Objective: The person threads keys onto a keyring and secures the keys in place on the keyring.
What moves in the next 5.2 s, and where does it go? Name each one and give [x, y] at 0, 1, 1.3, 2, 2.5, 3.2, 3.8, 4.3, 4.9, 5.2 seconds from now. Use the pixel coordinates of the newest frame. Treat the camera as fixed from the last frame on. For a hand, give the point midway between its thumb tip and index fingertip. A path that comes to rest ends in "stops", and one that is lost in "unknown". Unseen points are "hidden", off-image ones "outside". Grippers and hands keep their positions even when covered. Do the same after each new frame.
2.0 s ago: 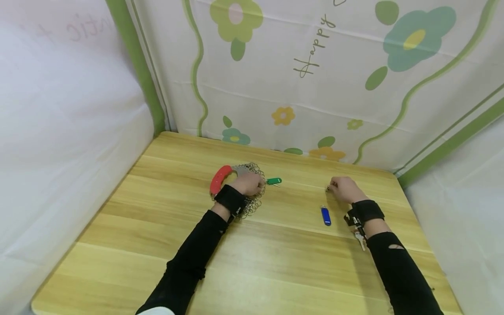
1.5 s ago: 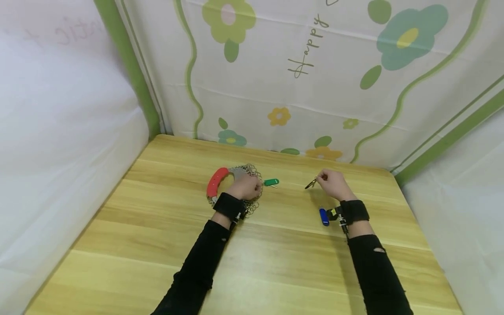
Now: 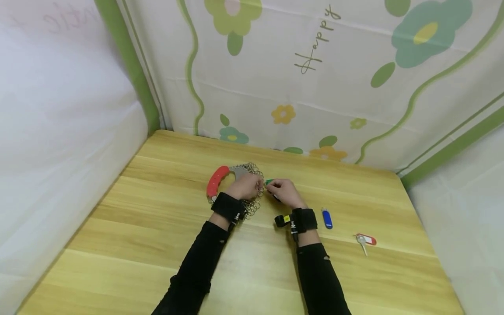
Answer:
key with black tag: [275, 195] [268, 199] [267, 199] stops
right hand: [267, 188] [259, 192] stops

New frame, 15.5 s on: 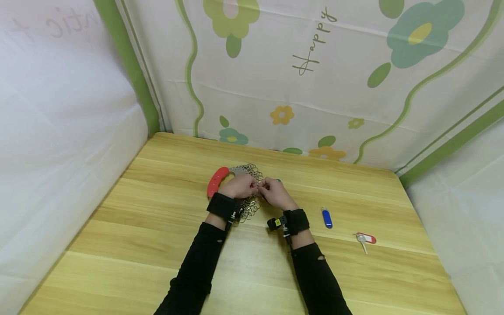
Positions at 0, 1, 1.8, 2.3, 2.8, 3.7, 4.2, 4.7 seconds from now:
key with blue tag: [327, 219] [327, 219] [327, 219] [327, 219] [327, 220] [314, 208] [296, 198] [278, 199]
left hand: [254, 192] [238, 195] [236, 193] [240, 200] [251, 208] [254, 204] [253, 200] [257, 200]
right hand: [258, 189] [265, 198] [289, 192] [319, 206] [322, 214] [314, 204] [294, 189] [270, 191]

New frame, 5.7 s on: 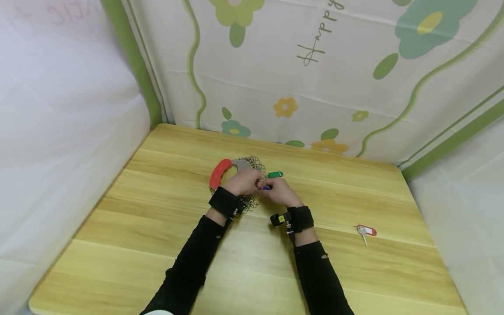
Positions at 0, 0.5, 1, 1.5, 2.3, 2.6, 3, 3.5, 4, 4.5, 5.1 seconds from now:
key with blue tag: [267, 187] [268, 186] [267, 186] [267, 186] [266, 186] [266, 186] [266, 186] [266, 186] [266, 186] [266, 185] [262, 197]

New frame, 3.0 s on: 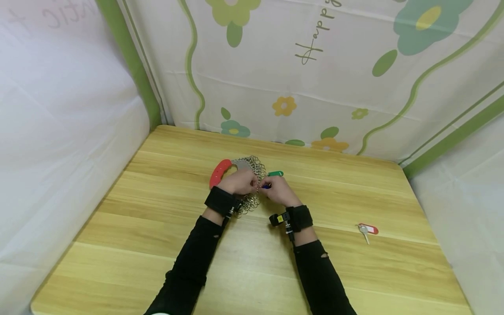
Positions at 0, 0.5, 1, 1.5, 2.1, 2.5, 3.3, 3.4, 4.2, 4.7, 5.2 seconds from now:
key with blue tag: [266, 186] [266, 186] [266, 186] [267, 185] [262, 197] [262, 197] [261, 198] [261, 198] [262, 195] stops

